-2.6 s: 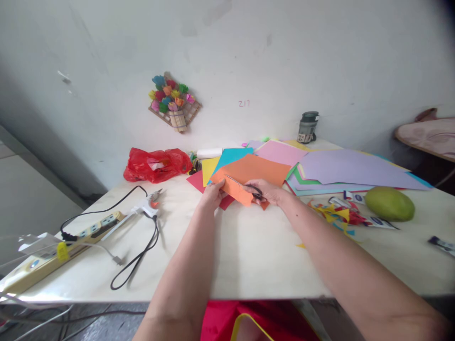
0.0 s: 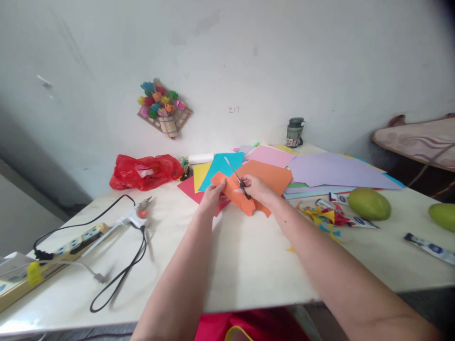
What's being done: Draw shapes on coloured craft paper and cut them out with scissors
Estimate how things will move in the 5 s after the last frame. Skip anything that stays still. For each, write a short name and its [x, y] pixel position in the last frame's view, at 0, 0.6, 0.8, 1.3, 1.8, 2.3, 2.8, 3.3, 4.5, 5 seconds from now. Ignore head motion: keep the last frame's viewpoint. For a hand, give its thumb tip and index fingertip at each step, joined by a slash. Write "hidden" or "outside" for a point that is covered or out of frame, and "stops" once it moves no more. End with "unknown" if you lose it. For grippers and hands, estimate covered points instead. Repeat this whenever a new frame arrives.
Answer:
black-handled scissors: [240, 182] [255, 176] [255, 176] [252, 175] [249, 176] [242, 179] [248, 179] [247, 177] [239, 192] [240, 193]
large orange paper sheet: [266, 177] [266, 179] [267, 180] [205, 161] [200, 168] [193, 177] stops
orange paper strip: [237, 195] [251, 190] [250, 191] [247, 191] [244, 193] [236, 195] [231, 201] [230, 199] [224, 196] [224, 198]
left hand: [227, 180]/[228, 183] [238, 186]/[228, 183] [239, 187]/[232, 185] [192, 176]/[190, 178] unknown
right hand: [237, 190]/[239, 182] [252, 184]/[253, 178] [251, 184]/[252, 178] [248, 182]/[249, 175] [246, 185]/[246, 178] [238, 188]/[239, 179] [238, 182]/[243, 179] [239, 181]/[244, 175] [233, 192]/[238, 198] [232, 192]/[237, 197]

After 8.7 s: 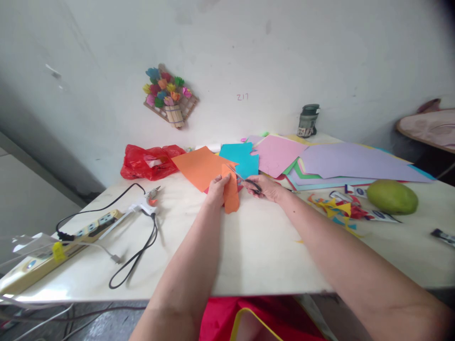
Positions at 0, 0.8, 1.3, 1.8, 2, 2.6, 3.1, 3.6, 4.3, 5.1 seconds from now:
orange paper strip: [231, 189] [231, 190] [230, 191] [231, 192] [231, 192] [229, 193] [228, 195] [226, 197] [223, 199] [226, 175]
left hand: [233, 175]/[232, 177] [232, 175]/[231, 178] [233, 176]/[234, 177] [235, 177]/[235, 178] [235, 176]/[235, 178] [233, 177]/[233, 179] [231, 179]/[231, 182] [233, 182]/[234, 184] [233, 184]/[233, 186] [238, 167]/[241, 186]
right hand: [243, 184]/[247, 188] [242, 184]/[249, 188] [245, 187]/[251, 190] [244, 185]/[251, 190] [244, 185]/[251, 190] [245, 185]/[251, 190] [248, 185]/[251, 190] [248, 190]/[253, 192] [249, 192]/[256, 193] [245, 179]/[252, 182]

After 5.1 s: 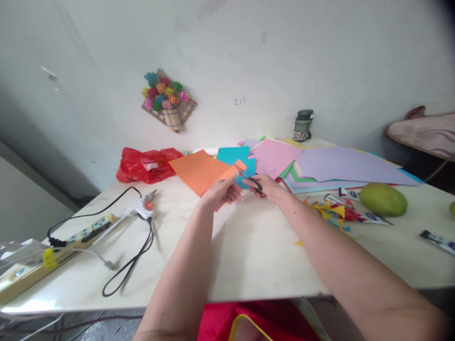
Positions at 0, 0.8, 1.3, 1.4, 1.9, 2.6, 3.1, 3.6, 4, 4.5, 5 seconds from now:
orange paper strip: [224, 178] [210, 177] [214, 177] [214, 177] [212, 175] [211, 176] [213, 175] [213, 176] [219, 176] [243, 185] [244, 178]
left hand: [235, 171]/[239, 189] [223, 175]/[223, 176] [228, 175]/[227, 174] [228, 175]/[227, 174] [226, 174]/[226, 176] [221, 174]/[222, 176] [225, 175]/[225, 176] [222, 176]/[223, 175] [227, 178]/[230, 179] [248, 195]/[249, 197] [242, 183]/[238, 184]
right hand: [242, 182]/[249, 186] [237, 187]/[243, 189] [237, 185]/[244, 188] [238, 185]/[244, 188] [238, 186]/[244, 188] [238, 188]/[242, 190] [238, 186]/[245, 191] [237, 189]/[243, 191] [243, 180]/[247, 184] [245, 184]/[246, 174] unknown

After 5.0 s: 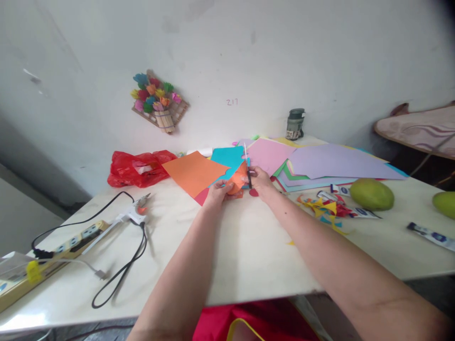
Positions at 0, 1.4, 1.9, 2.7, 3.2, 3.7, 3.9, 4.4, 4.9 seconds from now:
orange paper strip: [238, 178] [220, 168] [229, 171] [228, 174] [228, 173] [235, 173] [234, 174] [236, 184] [236, 184]
small rounded orange paper cutout: hidden hidden hidden hidden hidden hidden hidden [218, 186] [226, 194]
left hand: [236, 183]/[232, 185] [216, 176]/[215, 179] [223, 178]/[220, 182] [222, 179]/[220, 183] [221, 180]/[219, 182] [225, 184]/[228, 181] [225, 184]/[226, 182] [217, 179]/[220, 183] [228, 186]/[224, 192]

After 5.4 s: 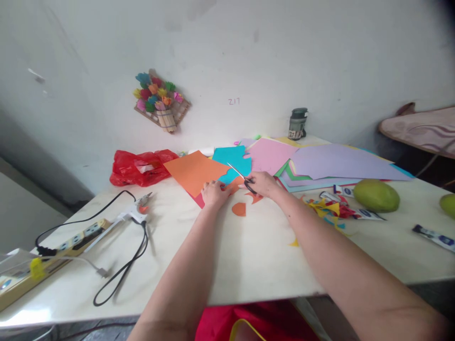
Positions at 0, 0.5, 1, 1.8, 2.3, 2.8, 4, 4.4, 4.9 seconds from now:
orange paper strip: [233, 187] [233, 187] [218, 173] [219, 172] [224, 174] [227, 174] [228, 175] [232, 177] [231, 177]
left hand: [233, 189]/[227, 188] [233, 189]/[226, 189] [216, 176]/[213, 180] [215, 175]/[213, 179] [221, 178]/[216, 182] [223, 179]/[220, 182] [223, 180]/[224, 180] [226, 181]/[229, 181] [225, 182]/[229, 182]
right hand: [241, 187]/[246, 185] [237, 185]/[244, 185] [236, 190]/[241, 188] [237, 192]/[243, 193] stops

